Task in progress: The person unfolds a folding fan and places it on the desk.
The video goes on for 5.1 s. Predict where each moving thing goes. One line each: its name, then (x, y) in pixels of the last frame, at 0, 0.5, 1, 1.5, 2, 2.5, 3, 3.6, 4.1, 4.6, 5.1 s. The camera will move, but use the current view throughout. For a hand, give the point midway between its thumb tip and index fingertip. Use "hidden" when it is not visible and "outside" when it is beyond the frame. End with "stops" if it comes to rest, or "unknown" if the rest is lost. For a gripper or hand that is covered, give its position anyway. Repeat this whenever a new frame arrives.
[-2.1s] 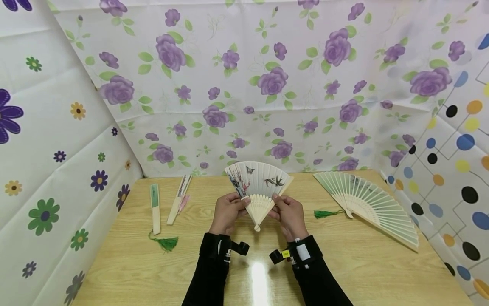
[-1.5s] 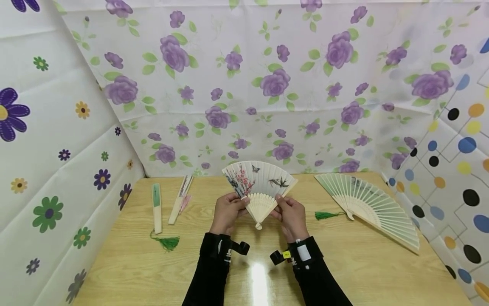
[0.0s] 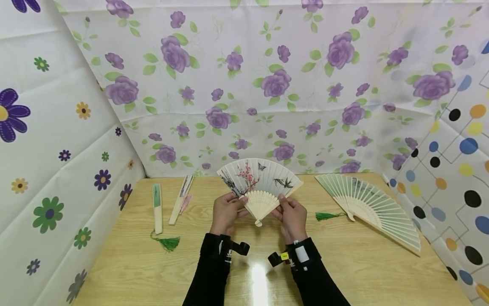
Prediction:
folding fan with birds and blossoms: (260, 187) (260, 185) (259, 185) (258, 183) (258, 181) (257, 181) (256, 180) (257, 178) stops
left hand: (244, 196) (243, 196) (242, 196) (240, 194) (237, 196) (237, 195) stops

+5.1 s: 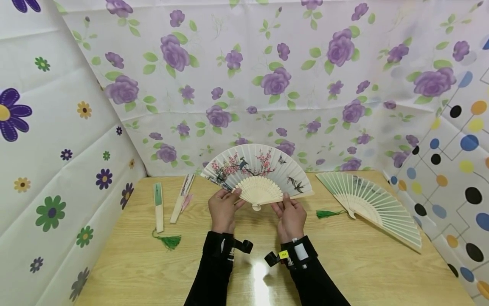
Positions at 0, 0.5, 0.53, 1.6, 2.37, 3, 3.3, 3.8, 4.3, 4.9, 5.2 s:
folding fan with birds and blossoms: (258, 174) (257, 172) (257, 172) (290, 199) (311, 216) (316, 216) (316, 217) (315, 219) stops
left hand: (234, 191) (234, 191) (234, 191) (259, 202) (277, 211) (283, 211) (284, 212) (285, 217) (264, 201) (187, 195) (195, 206)
right hand: (279, 193) (280, 193) (280, 193) (311, 226) (331, 247) (339, 251) (340, 252) (338, 251) (338, 248) (248, 210) (246, 212)

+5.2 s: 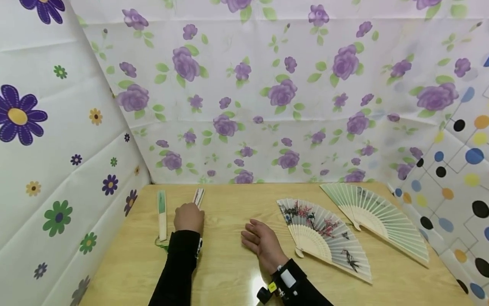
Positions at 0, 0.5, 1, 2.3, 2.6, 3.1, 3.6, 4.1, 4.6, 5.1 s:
red-blossom folding fan with pink tassel: (193, 208) (201, 216) (207, 221) (252, 224) (253, 223) (254, 222) (256, 220) (255, 219) stops
left hand: (198, 214) (199, 213) (207, 220) (249, 213) (249, 212) (249, 210) (254, 211) (253, 212) (250, 211) (247, 209)
right hand: (250, 221) (252, 221) (249, 215) (248, 209) (249, 209) (251, 212) (252, 208) (254, 209) stops

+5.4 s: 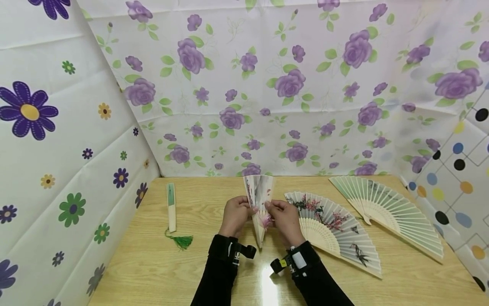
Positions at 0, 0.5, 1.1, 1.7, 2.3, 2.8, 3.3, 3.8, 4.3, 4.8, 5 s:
red-blossom folding fan with pink tassel: (260, 209) (259, 205) (258, 203) (258, 201) (259, 197) (260, 195) (261, 193) (260, 190) stops
left hand: (254, 202) (252, 201) (250, 200) (247, 198) (247, 197) (246, 195) (245, 193) (242, 192) stops
right hand: (262, 201) (263, 205) (266, 205) (264, 202) (270, 205) (272, 203) (274, 202) (277, 201) stops

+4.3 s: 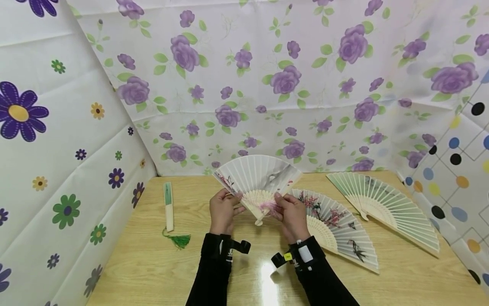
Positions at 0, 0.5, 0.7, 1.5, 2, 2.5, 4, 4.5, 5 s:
red-blossom folding fan with pink tassel: (258, 186) (258, 185) (258, 184) (259, 181) (257, 180) (258, 180) (259, 177) stops

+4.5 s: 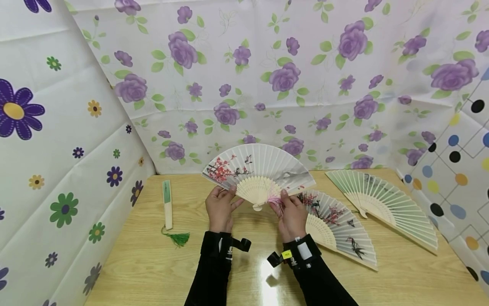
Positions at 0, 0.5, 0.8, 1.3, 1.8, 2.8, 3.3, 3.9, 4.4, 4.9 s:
red-blossom folding fan with pink tassel: (259, 174) (259, 174) (259, 173) (259, 173) (258, 172) (258, 171) (258, 169) (254, 175) (250, 226) (259, 240)
left hand: (232, 184) (232, 185) (232, 184) (232, 183) (230, 183) (229, 183) (229, 183) (224, 188) (215, 222) (224, 239)
right hand: (281, 195) (282, 195) (282, 195) (282, 194) (281, 191) (282, 193) (283, 195) (279, 205) (274, 264) (282, 286)

